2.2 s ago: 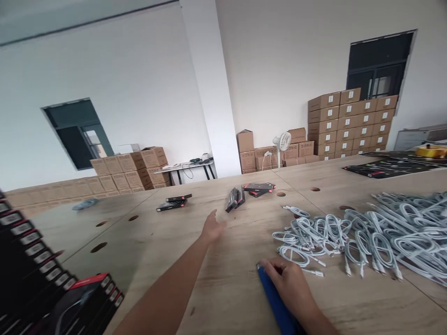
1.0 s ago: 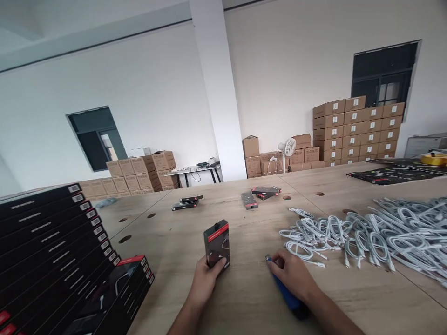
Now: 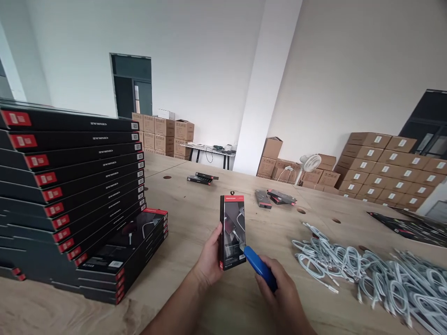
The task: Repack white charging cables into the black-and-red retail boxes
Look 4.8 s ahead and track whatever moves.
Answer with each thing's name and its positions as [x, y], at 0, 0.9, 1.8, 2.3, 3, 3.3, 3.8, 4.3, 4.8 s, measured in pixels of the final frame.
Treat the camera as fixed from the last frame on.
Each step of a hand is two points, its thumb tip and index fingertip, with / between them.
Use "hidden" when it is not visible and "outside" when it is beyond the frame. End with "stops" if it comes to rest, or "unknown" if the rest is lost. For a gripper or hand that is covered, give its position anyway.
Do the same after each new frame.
black-and-red retail box: [233, 231] [236, 233] [237, 234] [256, 262] [235, 234] [236, 234] [237, 233] [244, 240] [253, 250]
blue utility knife: [259, 266] [257, 265] [258, 266] [280, 254] [263, 264] [260, 267] [256, 271] [283, 262] [282, 262]
left hand: [225, 222]/[239, 230] [227, 224]/[241, 231] [228, 225]/[243, 233] [248, 239]/[264, 260] [244, 247]/[244, 227] [247, 251]/[245, 222] [248, 251]/[243, 221] [253, 261]/[254, 244] [248, 239]/[256, 246]
right hand: [261, 273]/[258, 258] [260, 275]/[255, 259] [261, 272]/[258, 257] [275, 262]/[276, 247] [260, 274]/[259, 261] [255, 273]/[255, 270] [250, 277]/[249, 271] [276, 251]/[277, 257] [273, 259]/[278, 269]

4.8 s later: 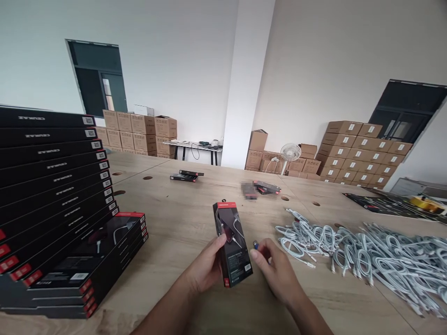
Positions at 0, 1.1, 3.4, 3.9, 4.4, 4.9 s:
black-and-red retail box: [233, 243] [242, 271] [209, 219] [230, 244] [223, 244] [222, 243]
blue utility knife: [259, 251] [277, 265] stops
left hand: [227, 233]/[237, 238] [235, 283]/[256, 276] [218, 211]/[221, 211] [229, 256]/[237, 228] [233, 259]/[249, 235] [229, 261]/[251, 240]
right hand: [252, 249]/[258, 258] [297, 228]/[303, 247] unknown

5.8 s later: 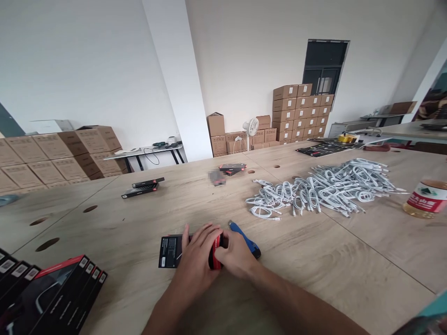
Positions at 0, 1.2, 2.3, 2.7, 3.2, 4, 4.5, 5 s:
black-and-red retail box: [190, 251] [177, 256] [164, 276] [177, 261] [196, 255] [200, 255] [204, 260] [205, 263]
left hand: [213, 259]/[224, 234] [202, 251]/[207, 224] [201, 258]/[200, 228] [207, 255]/[205, 217] [216, 257]/[214, 233] [186, 236]/[188, 230] [191, 248]/[196, 237] [188, 255]/[201, 246]
right hand: [219, 251]/[210, 245] [219, 230]/[221, 235] [244, 209]/[242, 207] [214, 240]/[210, 233] [220, 233]/[223, 234] [217, 250]/[211, 230] [221, 245]/[219, 235] [222, 242]/[215, 245]

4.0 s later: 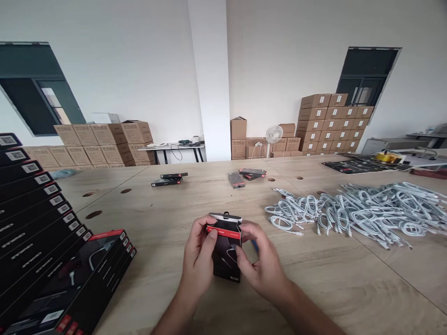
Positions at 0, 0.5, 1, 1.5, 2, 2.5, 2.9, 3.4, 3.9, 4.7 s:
black-and-red retail box: [226, 249] [232, 254] [234, 257] [244, 243] [170, 249] [80, 261] [77, 262] [70, 270] stops
black-and-red retail box: [236, 181] [236, 181] [236, 181] [236, 181] [236, 181] [236, 181] [236, 181] [236, 181] [237, 175] [216, 183]
blue utility knife: [255, 247] [255, 247] [255, 247] [255, 247] [266, 260] [267, 254] [267, 254] [266, 249] [258, 228] [262, 244]
left hand: [214, 228]/[215, 223] [218, 240]/[226, 231] [216, 246]/[230, 240] [248, 264]/[228, 213] [173, 242]/[157, 200] [93, 264]/[97, 243] [84, 275]/[88, 262] [163, 230]/[156, 211] [248, 187]/[245, 180] [211, 192]/[208, 193]
right hand: [240, 248]/[239, 227] [247, 244]/[248, 234] [249, 241]/[243, 242] [253, 233]/[249, 228] [252, 234]/[248, 232] [256, 235]/[250, 235] [257, 235]/[250, 236] [257, 237]/[250, 233] [256, 242]/[248, 235] [254, 235]/[253, 221]

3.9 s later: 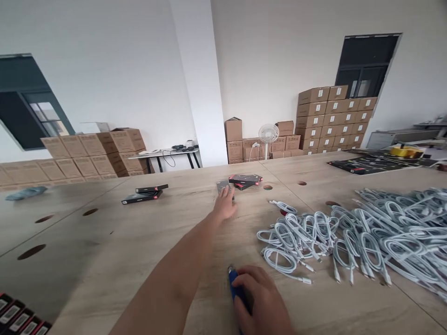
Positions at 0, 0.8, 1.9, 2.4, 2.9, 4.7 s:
black-and-red retail box: [224, 188] [185, 208] [124, 322] [134, 313] [137, 312] [166, 309]
blue utility knife: [240, 295] [244, 327] [228, 320] outside outside outside
left hand: [239, 202]/[236, 193] [174, 224]/[177, 221] [99, 304]/[150, 283] [112, 297]/[156, 287] [115, 296]/[159, 280] [145, 297]/[178, 290]
right hand: [244, 300]/[232, 288] [240, 290]/[240, 261] [235, 317]/[237, 292] [210, 330]/[206, 296] outside outside/[204, 328]

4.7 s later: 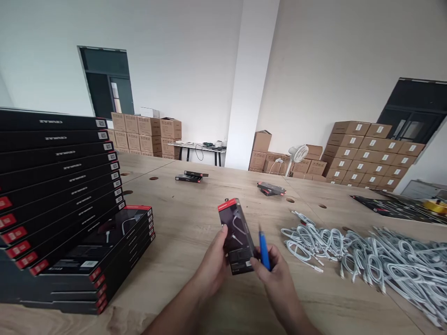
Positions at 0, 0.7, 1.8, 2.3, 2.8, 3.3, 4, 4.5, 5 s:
black-and-red retail box: [237, 236] [224, 232] [241, 256] [241, 262] [241, 271] [243, 281] [219, 232] [220, 227] [223, 223]
blue utility knife: [265, 251] [245, 259] [258, 248] [257, 250] [258, 252] [255, 256] [256, 251] [249, 257] [245, 259]
left hand: [228, 226]/[240, 231] [214, 220]/[234, 227] [235, 232]/[250, 258] [230, 231]/[251, 262] unknown
right hand: [248, 258]/[256, 253] [249, 267]/[245, 254] [257, 255]/[258, 246] [257, 256]/[259, 247] [258, 257]/[259, 247] [258, 260]/[257, 247] [253, 255]/[252, 251] [247, 263]/[245, 258] [243, 266]/[243, 261]

